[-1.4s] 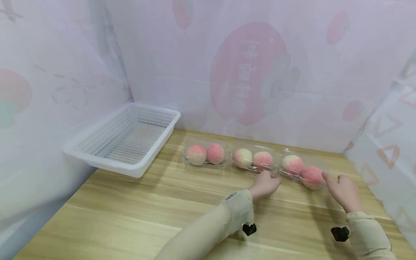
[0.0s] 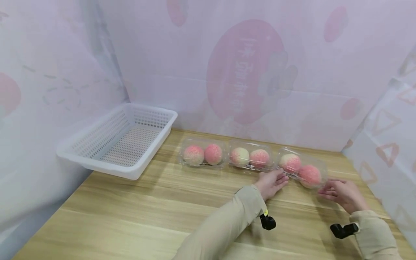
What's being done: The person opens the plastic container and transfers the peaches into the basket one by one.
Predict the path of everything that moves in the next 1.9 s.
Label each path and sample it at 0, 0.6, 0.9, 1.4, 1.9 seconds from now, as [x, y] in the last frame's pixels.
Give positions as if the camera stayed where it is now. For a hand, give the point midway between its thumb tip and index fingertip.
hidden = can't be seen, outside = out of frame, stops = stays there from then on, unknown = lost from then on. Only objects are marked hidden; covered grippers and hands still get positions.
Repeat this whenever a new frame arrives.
pink and cream peach: [291, 163] [290, 166] [290, 167] [291, 172] hidden
left hand: [277, 169] [276, 172] [274, 172] [278, 182] unknown

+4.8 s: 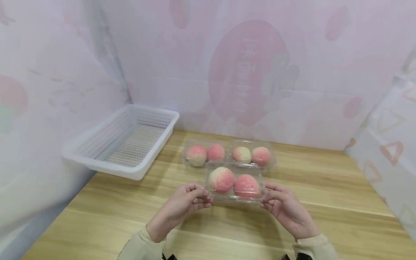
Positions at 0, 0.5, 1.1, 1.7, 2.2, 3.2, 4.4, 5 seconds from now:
left hand: [202, 193] [202, 196] [202, 198] [201, 200] [201, 200] [207, 191] [231, 196] [230, 196]
right hand: [256, 190] [252, 195] [252, 197] [252, 197] [251, 197] [254, 193] [244, 192] [243, 193]

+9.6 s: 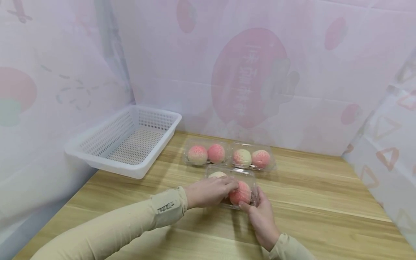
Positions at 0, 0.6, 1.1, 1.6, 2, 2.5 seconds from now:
left hand: [227, 190] [227, 189] [232, 187] [235, 176] [237, 167] unknown

